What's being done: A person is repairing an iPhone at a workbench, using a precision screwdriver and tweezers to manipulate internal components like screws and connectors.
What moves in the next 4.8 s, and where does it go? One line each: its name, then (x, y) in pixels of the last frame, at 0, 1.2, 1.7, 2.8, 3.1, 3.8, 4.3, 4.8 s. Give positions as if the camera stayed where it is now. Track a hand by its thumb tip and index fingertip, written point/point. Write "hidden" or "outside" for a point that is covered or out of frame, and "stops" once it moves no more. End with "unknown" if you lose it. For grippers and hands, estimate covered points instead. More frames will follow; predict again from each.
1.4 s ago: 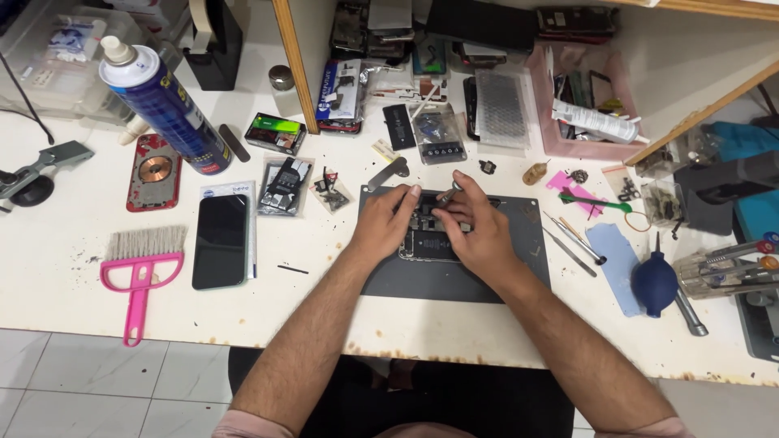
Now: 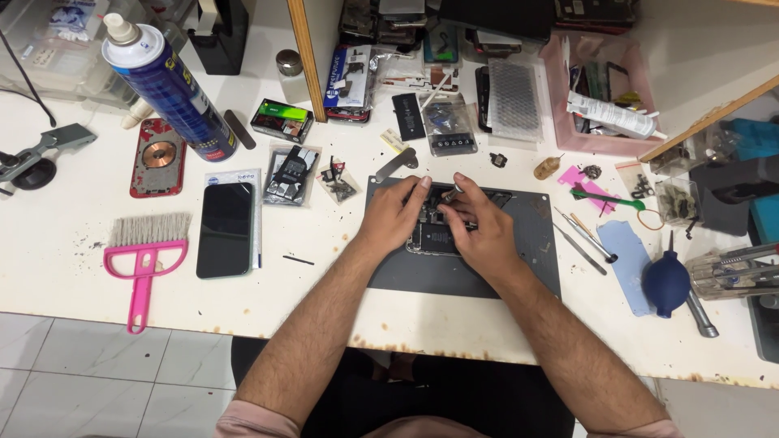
silver precision screwdriver: (449, 195) (452, 194) (453, 196) (608, 239) (609, 246) (603, 250) stops
right hand: (447, 208)/(459, 173) (450, 200)/(457, 174) (449, 202)/(458, 178) (579, 254)/(659, 222) (577, 260)/(654, 233) (571, 262)/(641, 233) stops

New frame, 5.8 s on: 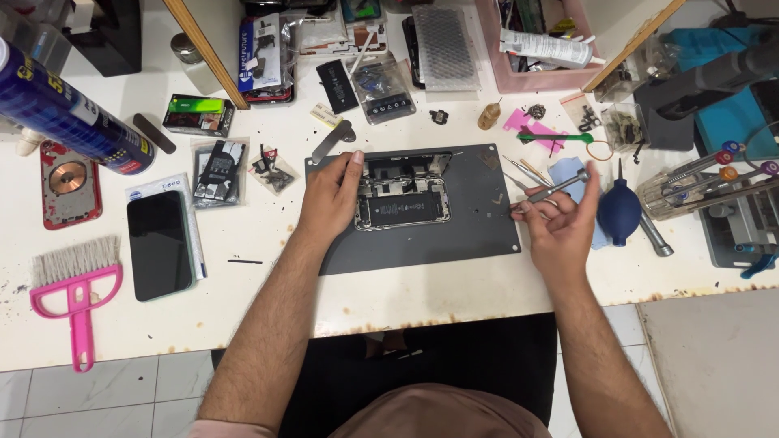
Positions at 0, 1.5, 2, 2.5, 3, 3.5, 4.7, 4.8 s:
silver precision screwdriver: (553, 190) (532, 176) (532, 178) (531, 180) (531, 180) (530, 182) (473, 168) (439, 165)
right hand: (526, 207)/(596, 166) (511, 193)/(520, 172) (510, 194)/(518, 172) (511, 196)/(518, 175) (511, 198)/(517, 176) (510, 198)/(516, 177) (456, 190)/(459, 163) (431, 183)/(430, 151)

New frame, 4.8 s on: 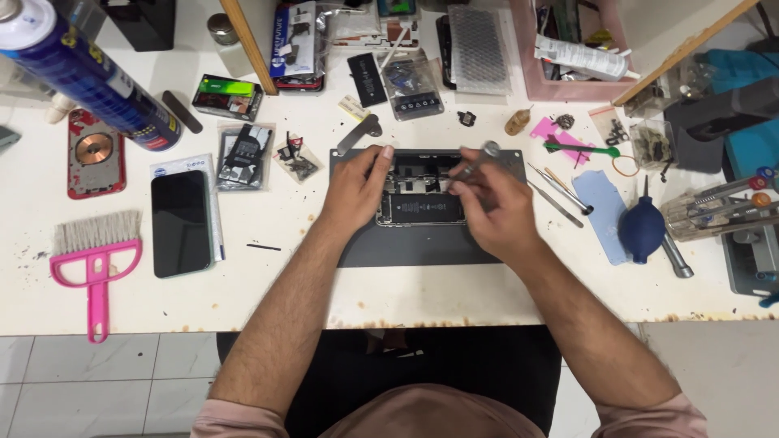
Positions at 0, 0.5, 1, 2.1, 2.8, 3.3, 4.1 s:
silver precision screwdriver: (470, 167) (441, 166) (435, 167) (431, 171) (495, 155) (573, 175) (570, 177)
right hand: (459, 185)/(462, 152) (433, 184)/(457, 139) (431, 184)/(449, 141) (426, 188)/(438, 149) (471, 178)/(524, 127) (550, 186)/(609, 151) (550, 182)/(607, 155)

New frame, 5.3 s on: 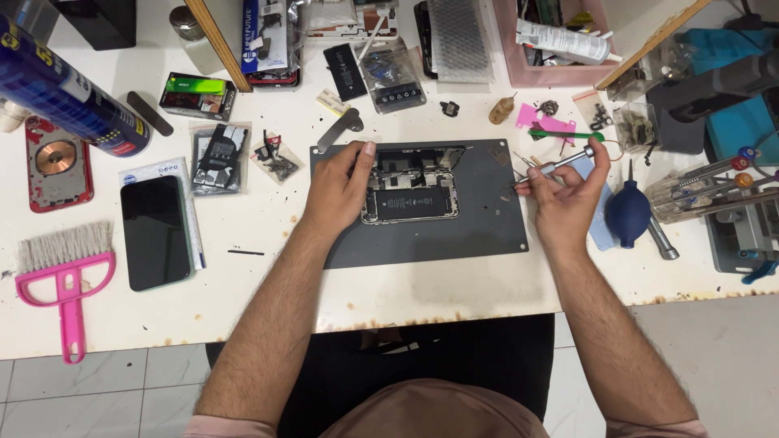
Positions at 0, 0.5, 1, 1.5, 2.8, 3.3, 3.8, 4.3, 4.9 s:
silver precision screwdriver: (557, 164) (475, 151) (423, 160) (421, 162) (411, 168) (413, 169) (414, 166) (413, 166) (437, 164)
right hand: (536, 171)/(598, 142) (450, 171)/(498, 118) (414, 177)/(431, 134) (415, 178)/(429, 134) (407, 182)/(416, 143) (410, 178)/(414, 144) (413, 175)/(414, 144) (408, 175)/(415, 141) (425, 178)/(457, 128)

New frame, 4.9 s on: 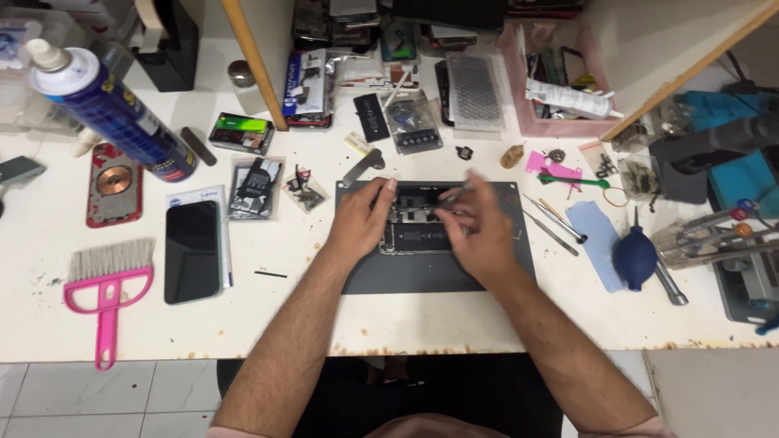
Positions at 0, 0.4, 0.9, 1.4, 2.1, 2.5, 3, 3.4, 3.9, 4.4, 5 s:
silver precision screwdriver: (454, 200) (567, 223) (574, 232) (572, 230) (529, 187) (543, 189) (532, 191) (535, 191) (539, 192) (532, 195) (533, 197)
right hand: (442, 212)/(473, 169) (536, 236)/(616, 201) (543, 246)/(613, 215) (543, 243)/(619, 213) (516, 204)/(521, 182) (523, 205)/(534, 184) (512, 210)/(520, 188) (519, 205)/(526, 185) (520, 206)/(530, 186) (513, 214)/(519, 194) (515, 212)/(522, 192)

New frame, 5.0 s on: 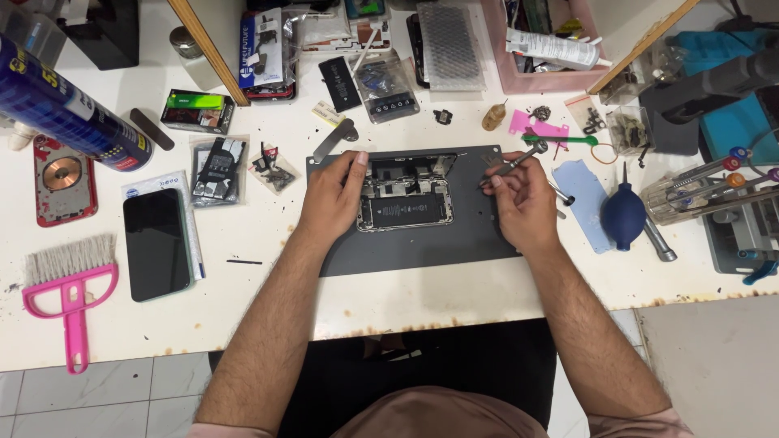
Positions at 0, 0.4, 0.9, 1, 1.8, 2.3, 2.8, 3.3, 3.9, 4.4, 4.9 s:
silver precision screwdriver: (515, 162) (515, 164) (513, 165) (513, 166) (523, 153) (515, 159) (514, 158) (510, 161) (502, 170) stops
right hand: (497, 180)/(503, 157) (501, 180)/(504, 156) (498, 182)/(500, 158) (498, 182)/(502, 159) (506, 169)/(517, 147) (498, 176)/(504, 156) (496, 176)/(502, 157) (494, 179)/(499, 159) (491, 184)/(493, 169) (490, 184)/(492, 169) (488, 186)/(489, 173)

